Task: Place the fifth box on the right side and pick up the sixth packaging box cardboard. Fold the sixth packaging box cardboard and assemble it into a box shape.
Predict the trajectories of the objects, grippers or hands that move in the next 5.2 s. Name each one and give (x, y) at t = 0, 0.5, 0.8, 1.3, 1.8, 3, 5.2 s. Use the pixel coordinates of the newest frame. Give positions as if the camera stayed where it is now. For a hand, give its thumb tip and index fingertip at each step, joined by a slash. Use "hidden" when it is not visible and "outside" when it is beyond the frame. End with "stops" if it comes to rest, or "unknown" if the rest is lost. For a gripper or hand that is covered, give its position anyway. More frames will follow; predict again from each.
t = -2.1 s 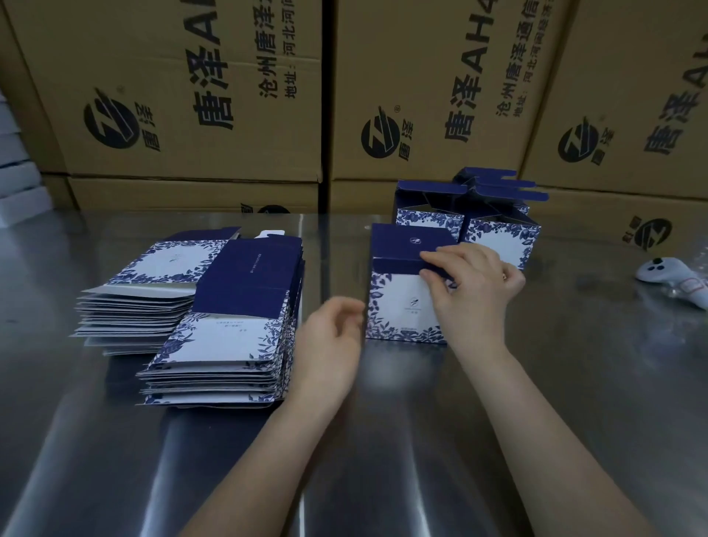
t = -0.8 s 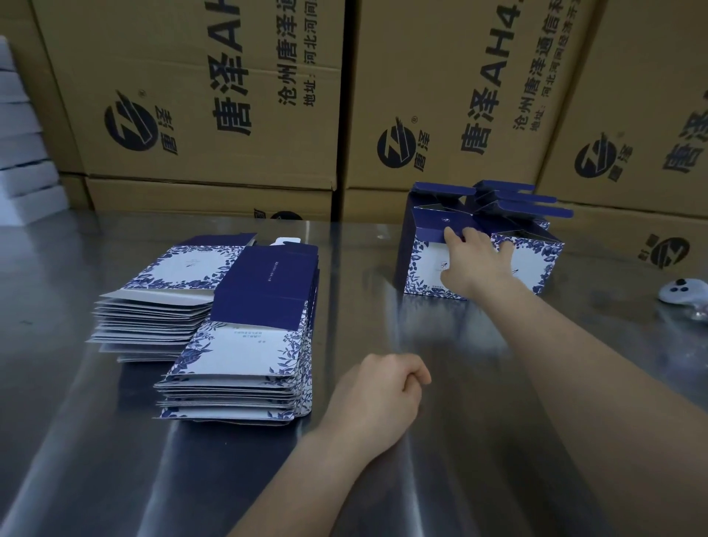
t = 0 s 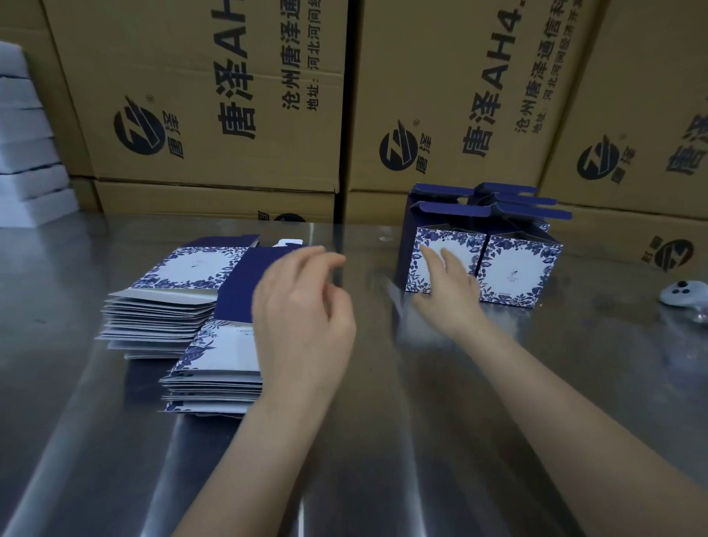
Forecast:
navy and white floral box: (445, 250) (461, 245) stops
navy and white floral box: (239, 292) (257, 290) (264, 295) (313, 303) (355, 308) (381, 305) (306, 287)
left hand: (323, 289)/(338, 261) (311, 326)/(284, 293) (304, 338)/(295, 311) (365, 343)/(353, 316) (351, 299)/(351, 283) (286, 309)/(262, 270) unknown
right hand: (419, 293)/(425, 245) (369, 341)/(356, 335) (376, 339)/(361, 332) (372, 299)/(347, 303) (402, 299)/(378, 297) (440, 294)/(427, 294) (374, 298)/(363, 263)

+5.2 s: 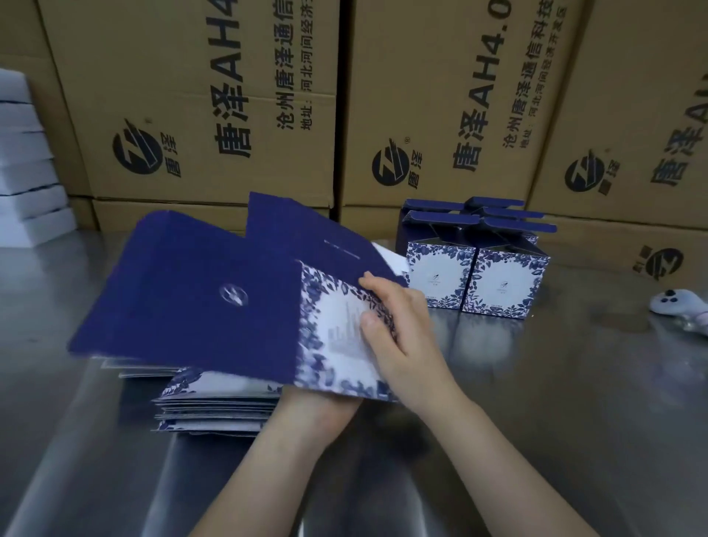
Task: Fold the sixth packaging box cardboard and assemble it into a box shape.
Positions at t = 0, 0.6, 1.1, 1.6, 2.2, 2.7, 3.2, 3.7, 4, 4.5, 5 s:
navy and white floral box: (297, 304) (310, 284) (323, 291) (347, 285) (382, 290) (372, 291) (351, 278) (373, 267) (381, 272) (378, 267) (394, 265)
right hand: (363, 314)/(352, 279) (344, 323)/(362, 267) (348, 320)/(364, 265) (421, 282)/(404, 257) (464, 271)/(419, 267) (449, 270)/(420, 259) (429, 295)/(386, 295) (434, 277)/(416, 243) (417, 279)/(408, 266) (421, 280)/(415, 267) (432, 275)/(432, 276)

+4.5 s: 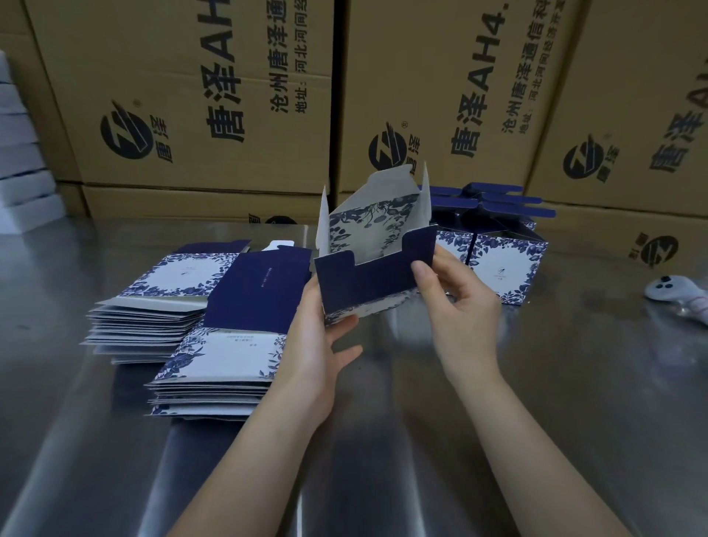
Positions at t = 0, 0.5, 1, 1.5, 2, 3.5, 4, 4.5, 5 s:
navy and white floral box: (374, 250) (391, 249) (388, 255) (383, 259) (386, 269) (382, 287) (391, 300) (397, 294) (389, 303)
left hand: (324, 273)/(344, 260) (351, 275)/(337, 258) (347, 283)/(345, 273) (343, 290)/(333, 264) (349, 305)/(329, 237) (345, 301)/(340, 255) (353, 285)/(325, 244) (351, 278)/(337, 243) (346, 275)/(336, 235)
right hand: (418, 264)/(412, 251) (429, 259)/(429, 259) (431, 260)/(441, 238) (421, 272)/(441, 242) (420, 281)/(437, 229) (410, 277)/(421, 217) (412, 275)/(430, 225) (432, 256)/(440, 208) (418, 267)/(421, 225)

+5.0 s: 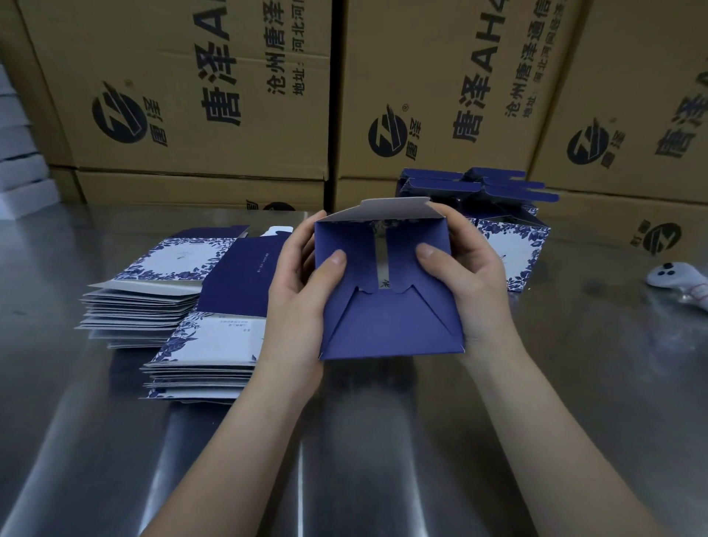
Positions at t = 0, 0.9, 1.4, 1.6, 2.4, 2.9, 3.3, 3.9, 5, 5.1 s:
navy and white floral box: (387, 286) (386, 296) (385, 297) (384, 299) (381, 300) (381, 301) (393, 301) (414, 239) (363, 265) (363, 265)
left hand: (344, 257)/(333, 217) (346, 257)/(357, 226) (358, 269)/(334, 216) (354, 272)/(333, 220) (358, 274)/(336, 220) (326, 250)/(346, 231) (333, 254)/(372, 226) (312, 260)/(304, 236) (309, 268)/(311, 254) (316, 271)/(320, 265)
right hand: (418, 249)/(421, 206) (411, 255)/(411, 240) (381, 293)/(397, 224) (381, 292)/(396, 231) (378, 293)/(393, 236) (375, 276)/(388, 226) (346, 287)/(396, 214) (475, 226)/(474, 221) (425, 261)/(394, 252) (385, 272)/(360, 260)

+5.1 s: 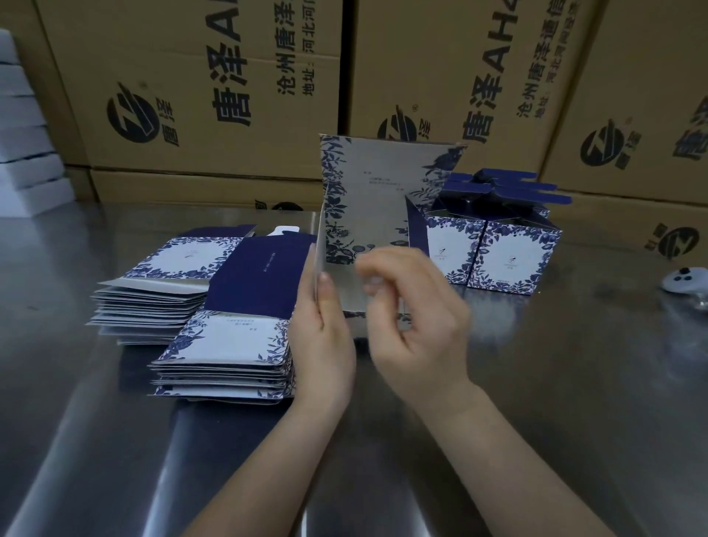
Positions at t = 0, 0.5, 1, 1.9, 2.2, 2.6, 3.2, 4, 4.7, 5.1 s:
navy and white floral box: (371, 266) (388, 261) (398, 262) (402, 266) (400, 272) (402, 266) (393, 272) stops
left hand: (322, 271)/(327, 266) (339, 301)/(329, 246) (356, 307)/(334, 253) (344, 320)/(341, 268) (342, 319)/(339, 266) (345, 319)/(340, 267) (343, 316)/(329, 262) (339, 315)/(327, 264) (339, 310)/(325, 264) (344, 316)/(326, 267)
right hand: (392, 273)/(367, 261) (423, 271)/(413, 235) (373, 290)/(373, 295) (353, 317)/(359, 315) (346, 286)/(363, 274) (346, 292)/(359, 279) (346, 295)/(350, 311) (350, 298)/(351, 314) (343, 296)/(345, 311) (360, 295)/(368, 311)

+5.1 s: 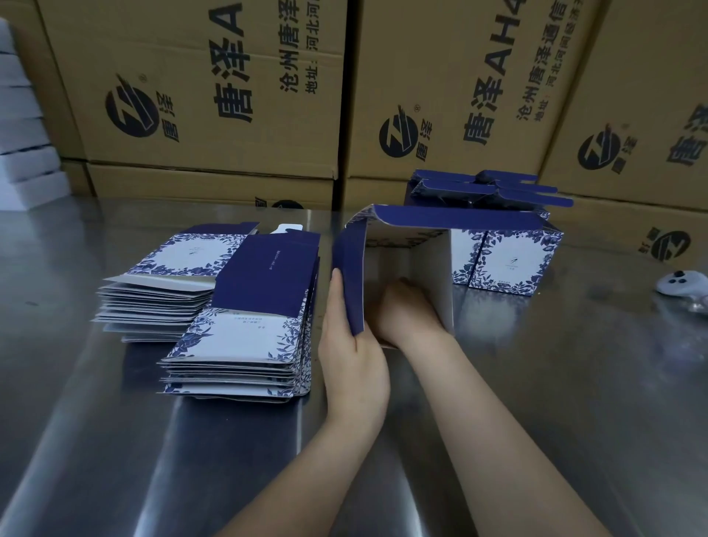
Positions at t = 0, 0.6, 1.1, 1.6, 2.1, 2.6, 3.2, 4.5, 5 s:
navy and white floral box: (398, 275) (386, 255) (398, 279) (414, 292) (415, 315) (413, 319) (405, 314) stops
left hand: (352, 315)/(335, 266) (339, 294)/(312, 250) (350, 287)/(332, 232) (364, 249)/(366, 228) (362, 291)/(384, 255) (361, 294)/(366, 296) (359, 293)/(368, 274) (360, 281)/(371, 279) (356, 269)/(376, 262)
right hand: (367, 294)/(373, 310) (391, 249)/(355, 241) (446, 244)/(453, 211) (444, 248)/(445, 233) (437, 259)/(437, 234) (437, 273)/(441, 241) (435, 293)/(426, 269) (438, 285)/(424, 274) (440, 280)/(419, 259)

